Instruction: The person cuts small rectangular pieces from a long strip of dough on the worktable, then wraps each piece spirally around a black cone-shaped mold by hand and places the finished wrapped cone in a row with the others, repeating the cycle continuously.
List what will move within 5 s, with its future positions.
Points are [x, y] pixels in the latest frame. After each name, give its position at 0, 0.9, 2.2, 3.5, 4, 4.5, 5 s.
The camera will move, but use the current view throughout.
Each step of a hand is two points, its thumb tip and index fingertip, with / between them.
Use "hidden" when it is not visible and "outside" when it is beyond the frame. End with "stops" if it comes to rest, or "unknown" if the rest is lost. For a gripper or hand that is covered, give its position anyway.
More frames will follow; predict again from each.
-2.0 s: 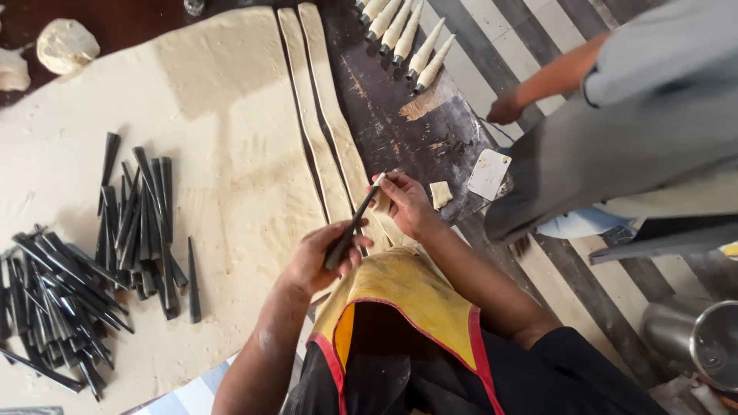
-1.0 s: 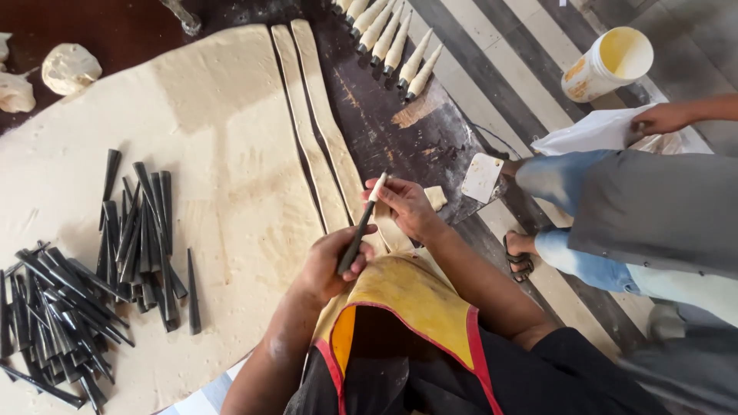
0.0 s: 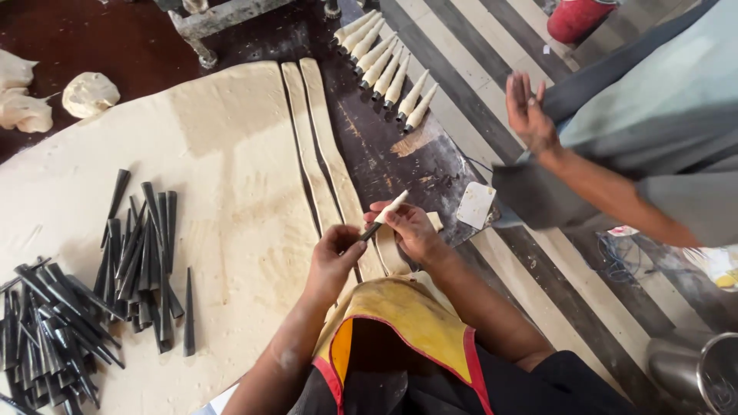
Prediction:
black cone mold: [382, 218] [379, 231] [386, 220] [404, 223] [400, 213] [392, 209] [392, 212]
short dough strip: [389, 214] [394, 219] [395, 216] [408, 221] [402, 212] [394, 206] [395, 210]
right hand: [389, 213]/[376, 206] [386, 225]/[380, 220] [382, 228]/[374, 220] [388, 234]/[383, 223] [384, 230]/[378, 218] [376, 232]/[370, 224] [372, 239]/[366, 234]

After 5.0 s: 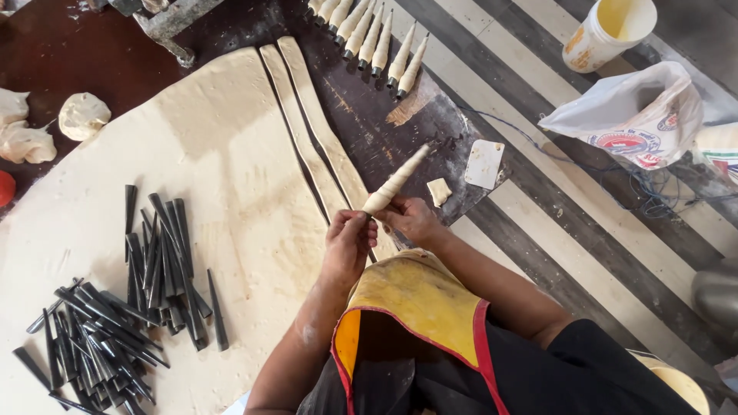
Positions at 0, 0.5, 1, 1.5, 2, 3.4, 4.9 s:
black cone mold: [394, 183] [392, 186] [397, 177] [394, 170] [387, 141] [449, 72] [459, 55]
short dough strip: [397, 181] [394, 184] [399, 174] [396, 166] [388, 137] [450, 71] [461, 53]
long dough strip: [322, 133] [322, 133] [322, 133] [322, 133] [322, 133] [322, 133] [406, 208]
left hand: [360, 215]/[362, 215] [356, 214]/[358, 213] [369, 214]/[365, 210] [374, 212]/[365, 207] [371, 188]/[366, 188] [445, 96]/[432, 84] [376, 170]/[369, 167]
right hand: [378, 215]/[372, 210] [379, 214]/[373, 213] [385, 209]/[376, 206] [386, 201]/[376, 194] [398, 168]/[384, 169] [446, 123]/[445, 100] [400, 168]/[393, 175]

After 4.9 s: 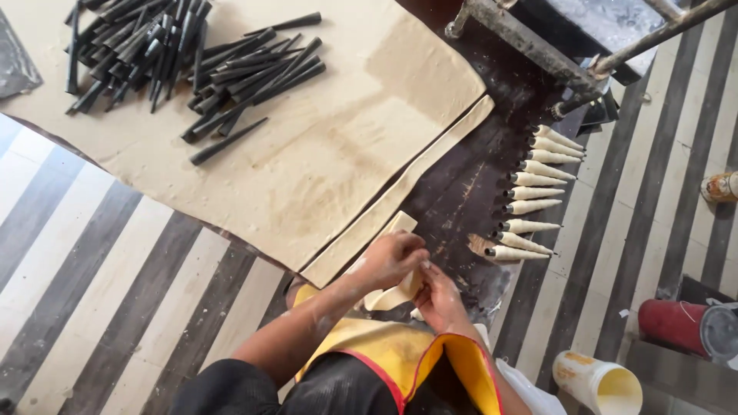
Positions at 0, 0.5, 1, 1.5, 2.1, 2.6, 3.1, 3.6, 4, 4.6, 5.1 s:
black cone mold: hidden hidden hidden [333, 205] [406, 254] [406, 253] [409, 252] [385, 238] [392, 259] [389, 257] [398, 256]
long dough strip: [394, 290] [389, 278] [409, 279] [397, 273] [394, 267] [381, 276] [383, 278] [399, 271] [399, 288] [400, 277] [404, 269]
left hand: [422, 251]/[420, 241] [398, 260]/[397, 253] [251, 159]/[251, 144] [337, 216]/[342, 210] [402, 274]/[395, 270] [396, 267]/[393, 268] [396, 264]/[393, 259] [373, 251]/[385, 236] [370, 259]/[376, 252] [372, 259]/[377, 252] [374, 259]/[382, 262]
right hand: [425, 264]/[415, 259] [395, 263]/[391, 248] [428, 275]/[423, 265] [400, 276]/[407, 258] [391, 272]/[385, 268] [384, 268]/[375, 275] [387, 266]/[383, 262] [417, 253]/[408, 249] [412, 263]/[409, 254] [418, 258]/[408, 250] [428, 256]/[419, 245]

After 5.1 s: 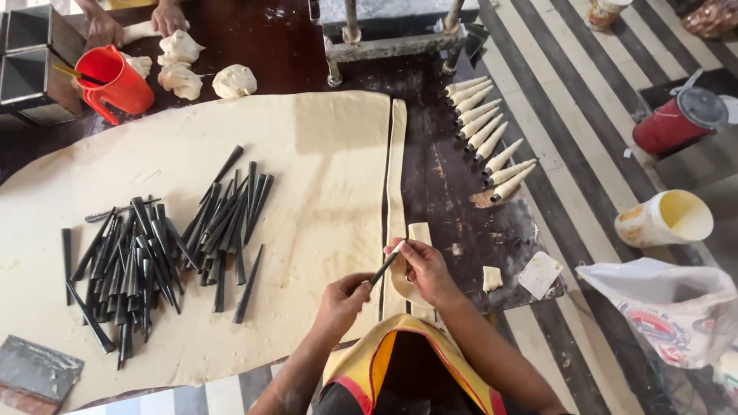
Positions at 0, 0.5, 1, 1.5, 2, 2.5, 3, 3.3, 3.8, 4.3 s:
black cone mold: [384, 266] [385, 285] [394, 264] [397, 259] [388, 267] [390, 264] [396, 259] [394, 261] [405, 266] [424, 265]
long dough strip: [400, 272] [409, 274] [409, 275] [406, 265] [403, 259] [399, 260] [401, 256] [405, 254] [418, 261] [433, 264]
left hand: [366, 285]/[377, 281] [373, 288]/[387, 287] [384, 286]/[387, 276] [383, 286]/[380, 285] [375, 278]/[378, 273] [381, 280]/[376, 276] [370, 279]/[374, 280] [364, 277]/[369, 279] [365, 274]/[373, 271] [380, 278]/[385, 276]
right hand: [406, 247]/[394, 244] [413, 246]/[403, 241] [412, 250]/[401, 242] [405, 256]/[394, 247] [405, 260]/[394, 258] [400, 262]/[385, 260] [396, 261]/[386, 260] [395, 265]/[388, 258] [403, 270]/[398, 259] [414, 275]/[410, 262]

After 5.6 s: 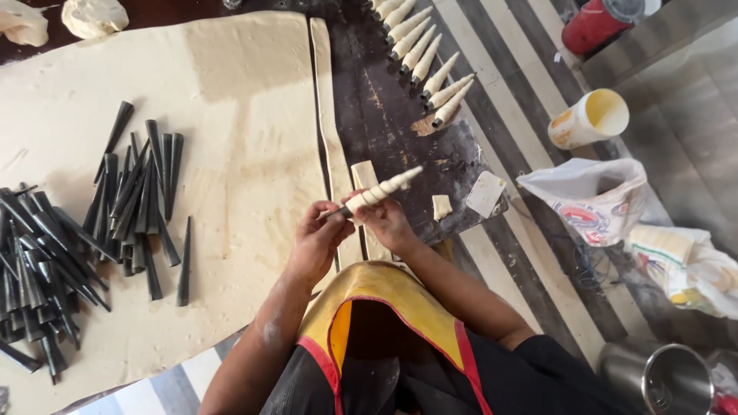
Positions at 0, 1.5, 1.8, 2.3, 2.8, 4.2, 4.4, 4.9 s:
black cone mold: [374, 195] [393, 194] [398, 194] [395, 190] [388, 206] [488, 117] stops
long dough strip: [381, 191] [397, 192] [401, 192] [399, 188] [392, 204] [489, 116] stops
short dough strip: [364, 178] [364, 178] [364, 178] [364, 178] [364, 178] [364, 178] [364, 178] [403, 199]
left hand: [335, 214]/[336, 209] [347, 218]/[347, 216] [348, 216]/[350, 215] [354, 221]/[346, 212] [365, 212]/[355, 199] [433, 168]/[432, 146] [343, 208]/[343, 193] [219, 269]/[211, 264]
right hand: [358, 211]/[350, 200] [367, 216]/[361, 202] [368, 219]/[361, 201] [365, 217]/[359, 208] [369, 228]/[362, 225] [413, 246]/[412, 234] [406, 239]/[412, 225] [409, 212]/[410, 206]

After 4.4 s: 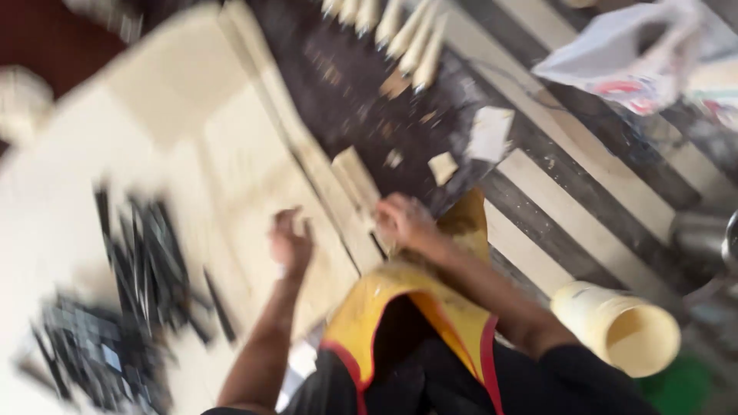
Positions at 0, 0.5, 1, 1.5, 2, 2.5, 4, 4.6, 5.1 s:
black cone mold: [220, 307] [220, 307] [206, 315] [299, 258] [313, 257] [310, 244] [309, 237] stops
short dough strip: [357, 184] [309, 230] [294, 222] [304, 239] [300, 249] [284, 255] [278, 273] [299, 287] [312, 271]
left hand: [305, 221]/[298, 208] [223, 328]/[213, 327] [231, 332]/[216, 331] [298, 276]/[293, 258] [311, 267]/[310, 256] [309, 268]/[319, 253] [308, 259]/[309, 255] [302, 263]/[298, 252] [286, 256]/[284, 248]
right hand: [377, 226]/[377, 210] [367, 200]/[366, 193] [355, 158]/[346, 153] [340, 199]/[332, 196] [335, 220]/[326, 224] [326, 204]/[313, 203] [331, 201]/[315, 196] [319, 224]/[306, 222] [319, 221]/[303, 213]

